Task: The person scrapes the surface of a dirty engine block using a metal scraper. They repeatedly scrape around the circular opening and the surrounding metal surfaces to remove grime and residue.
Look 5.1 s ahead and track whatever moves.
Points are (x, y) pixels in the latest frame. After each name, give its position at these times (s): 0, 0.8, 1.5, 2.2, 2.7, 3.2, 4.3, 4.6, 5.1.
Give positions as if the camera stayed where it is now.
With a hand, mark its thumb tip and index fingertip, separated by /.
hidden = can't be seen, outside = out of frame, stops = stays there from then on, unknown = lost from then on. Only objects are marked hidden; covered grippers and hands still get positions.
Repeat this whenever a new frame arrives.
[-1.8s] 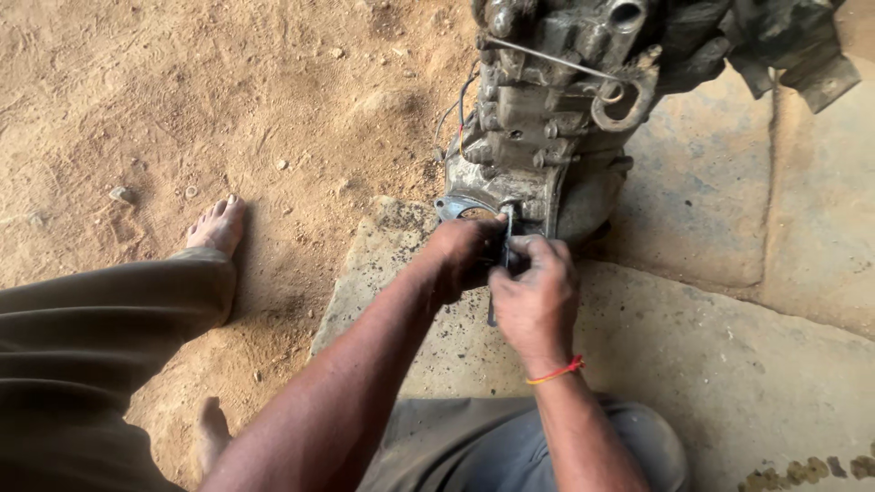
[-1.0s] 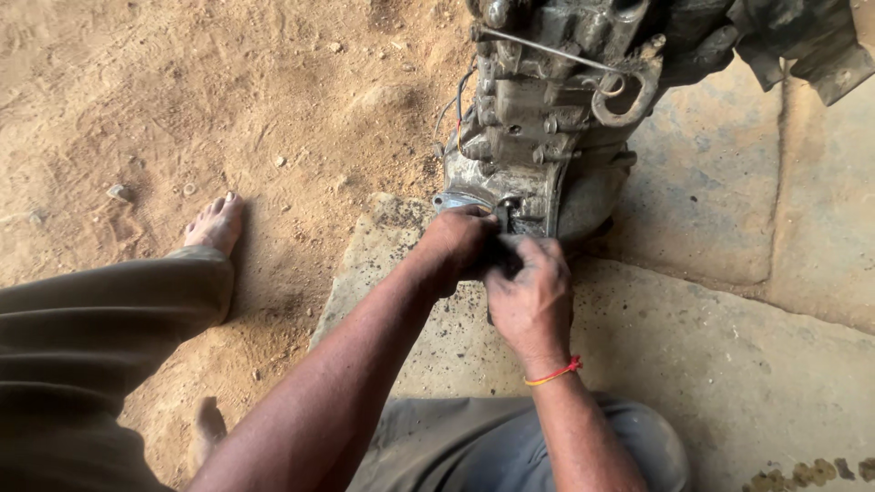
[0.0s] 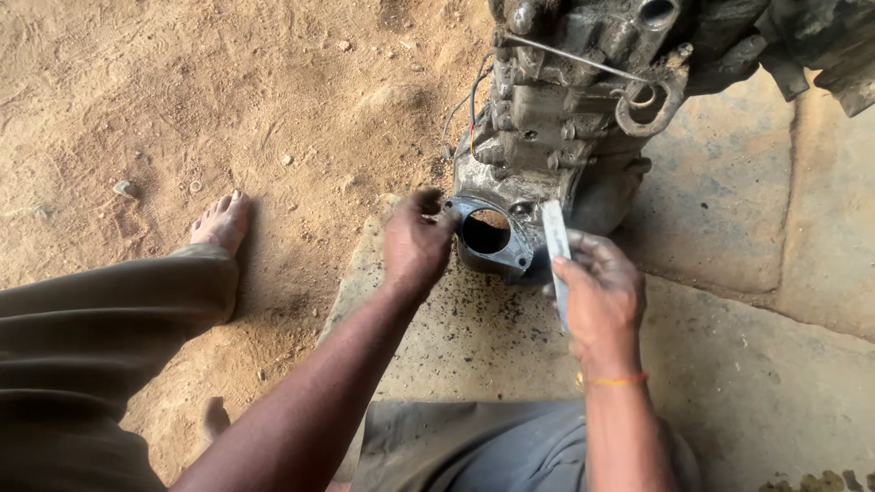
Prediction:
flat metal scraper blade: (559, 260) (548, 259) (521, 241) (528, 238) (538, 231) (521, 226) (520, 224) (521, 217) (552, 231)
left hand: (457, 213)/(438, 197) (460, 212)/(455, 192) (458, 213)/(453, 195) (463, 210)/(451, 189) (458, 214)/(450, 196) (476, 230)/(449, 182) stops
right hand: (556, 261)/(561, 237) (548, 259)/(552, 245) (528, 236)/(532, 223) (534, 240)/(535, 228) (536, 238)/(541, 223) (527, 234)/(525, 199) (528, 230)/(524, 198) (524, 226)/(527, 198) (549, 238)/(552, 217)

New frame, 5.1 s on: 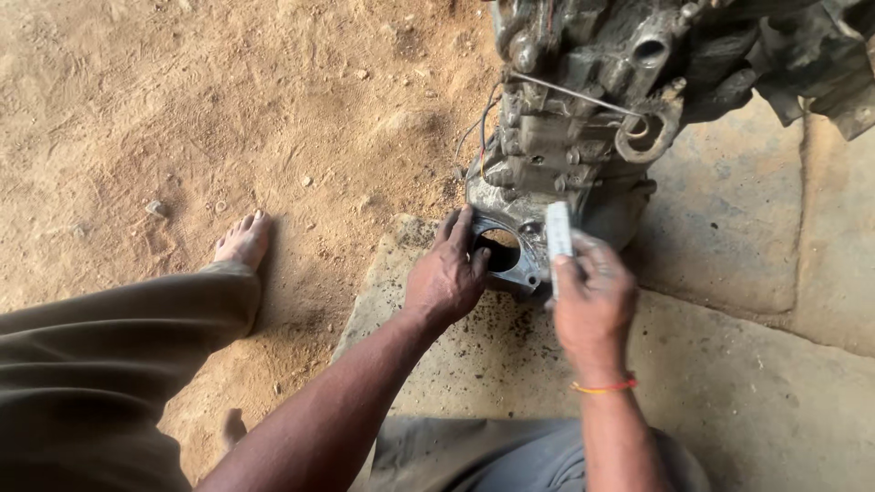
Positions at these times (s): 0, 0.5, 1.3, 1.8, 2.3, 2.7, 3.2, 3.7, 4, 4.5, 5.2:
flat metal scraper blade: (561, 250) (617, 235) (586, 249) (600, 266) (581, 295) (569, 280) (588, 291) (560, 274) (553, 267) (534, 252) (538, 253)
left hand: (484, 250)/(460, 205) (516, 270)/(463, 201) (509, 293)/(458, 211) (508, 292)/(459, 224) (508, 295)/(460, 232) (508, 296)/(458, 229) stops
right hand: (557, 256)/(561, 236) (604, 243)/(640, 235) (577, 244)/(601, 241) (574, 252)/(590, 247) (551, 289)/(573, 286) (542, 269)/(563, 271) (555, 277)/(568, 282) (530, 261)/(544, 266) (523, 254)/(535, 258) (506, 243)/(520, 246) (513, 243)/(523, 240)

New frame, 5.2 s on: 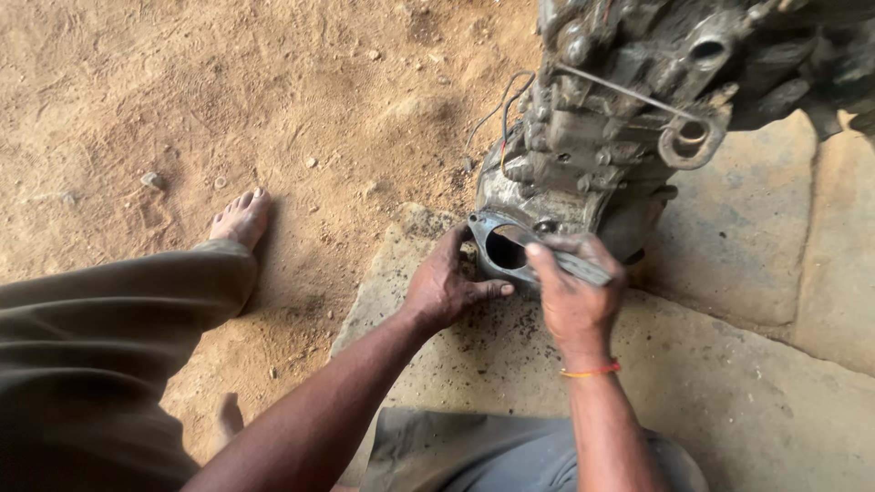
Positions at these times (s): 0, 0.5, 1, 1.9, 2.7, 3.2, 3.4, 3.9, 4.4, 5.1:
flat metal scraper blade: (558, 256) (562, 257) (505, 248) (523, 239) (539, 238) (531, 243) (507, 239) (545, 239) (523, 233) (600, 250)
left hand: (516, 294)/(471, 221) (506, 298)/(468, 221) (509, 291)/(467, 221) (508, 303)/(464, 219) (502, 301)/(468, 222) (505, 299)/(471, 214) (496, 284)/(475, 218) (504, 298)/(466, 219) (503, 300)/(467, 224) (527, 291)/(455, 206)
right hand: (533, 244)/(542, 241) (540, 244)/(553, 246) (489, 243)/(500, 236) (503, 234)/(516, 229) (512, 230)/(523, 226) (501, 235)/(512, 231) (494, 238)/(502, 232) (518, 227)/(529, 223) (505, 231)/(515, 226) (585, 239)/(587, 237)

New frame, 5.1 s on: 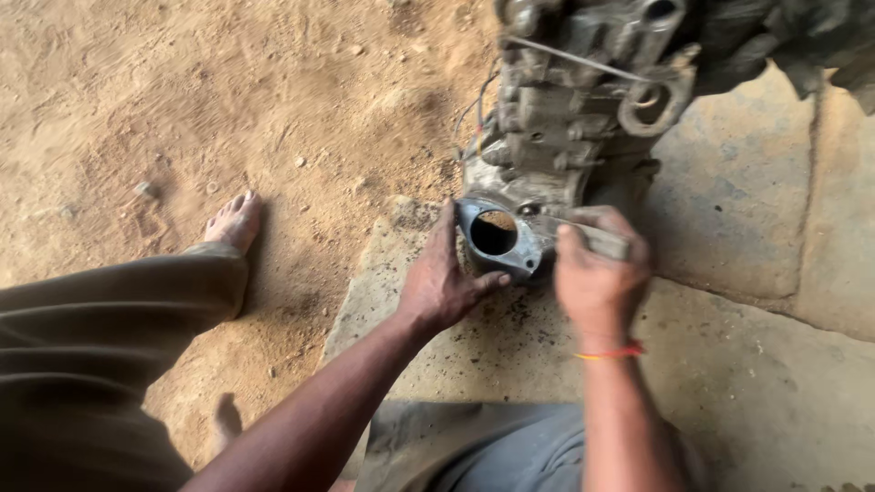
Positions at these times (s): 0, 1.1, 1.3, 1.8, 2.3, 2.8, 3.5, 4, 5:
flat metal scraper blade: (582, 235) (585, 248) (590, 243) (595, 237) (577, 238) (577, 237) (526, 260) (503, 265) (453, 204)
left hand: (513, 282)/(438, 199) (523, 289)/(458, 206) (527, 286)/(465, 206) (521, 286)/(460, 208) (524, 294)/(462, 210) (522, 290)/(458, 206) (521, 284)/(458, 213) (486, 227)/(441, 201) (465, 203)/(449, 206)
right hand: (566, 224)/(569, 222) (563, 244)/(565, 236) (572, 228)/(572, 221) (574, 229)/(577, 228) (572, 227)/(570, 225) (553, 228)/(561, 214) (521, 233)/(518, 216) (492, 243)/(487, 228) (569, 226)/(592, 223)

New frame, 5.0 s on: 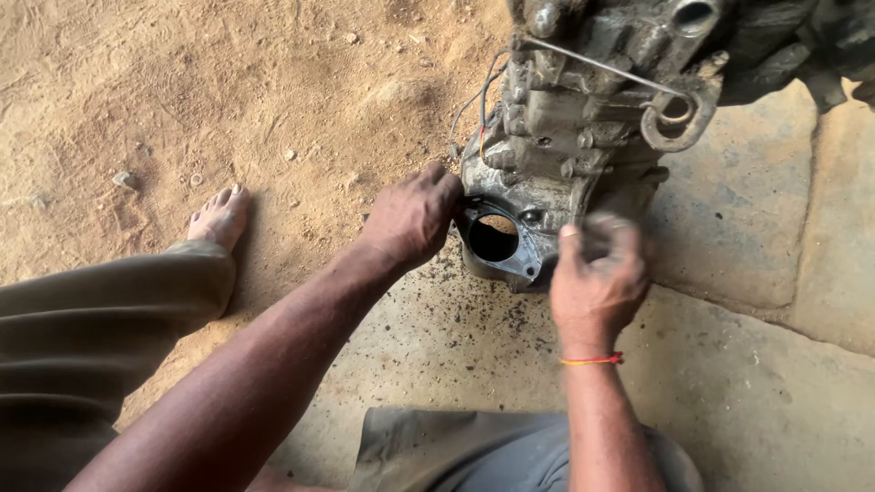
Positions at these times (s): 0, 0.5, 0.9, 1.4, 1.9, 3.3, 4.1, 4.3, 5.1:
left hand: (461, 203)/(444, 206) (477, 208)/(455, 210) (472, 208)/(442, 210) (503, 203)/(486, 205) (517, 217)/(502, 202) (505, 193)/(484, 205) (490, 191)/(474, 201) (506, 203)/(489, 207) (481, 191)/(472, 202)
right hand: (568, 229)/(592, 226) (571, 201)/(632, 198) (571, 202)/(632, 196) (559, 199)/(629, 192) stops

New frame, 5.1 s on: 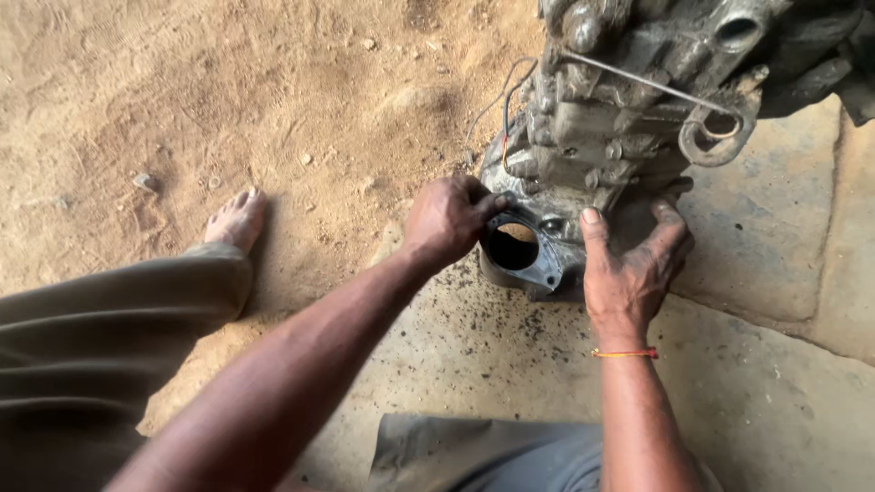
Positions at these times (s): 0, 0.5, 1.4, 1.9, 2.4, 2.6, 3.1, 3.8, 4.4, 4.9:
flat metal scraper blade: hidden hidden hidden hidden hidden hidden (457, 222) (484, 243) (510, 263) (523, 257)
left hand: (500, 199)/(491, 210) (473, 185)/(465, 198) (440, 187)/(435, 195) (475, 205)/(476, 215) (468, 190)/(464, 195) (475, 200)/(472, 207) (460, 178)/(462, 183) (534, 262)/(520, 258) (487, 224)/(496, 250) (507, 228)/(515, 250)
right hand: (583, 214)/(657, 202) (591, 216)/(663, 206) (586, 214)/(658, 205) (586, 215)/(655, 206) (590, 215)/(662, 206) (581, 209)/(656, 201) (563, 230)/(607, 214) (524, 261)/(525, 247) (514, 266)/(510, 255) (526, 279)/(522, 243)

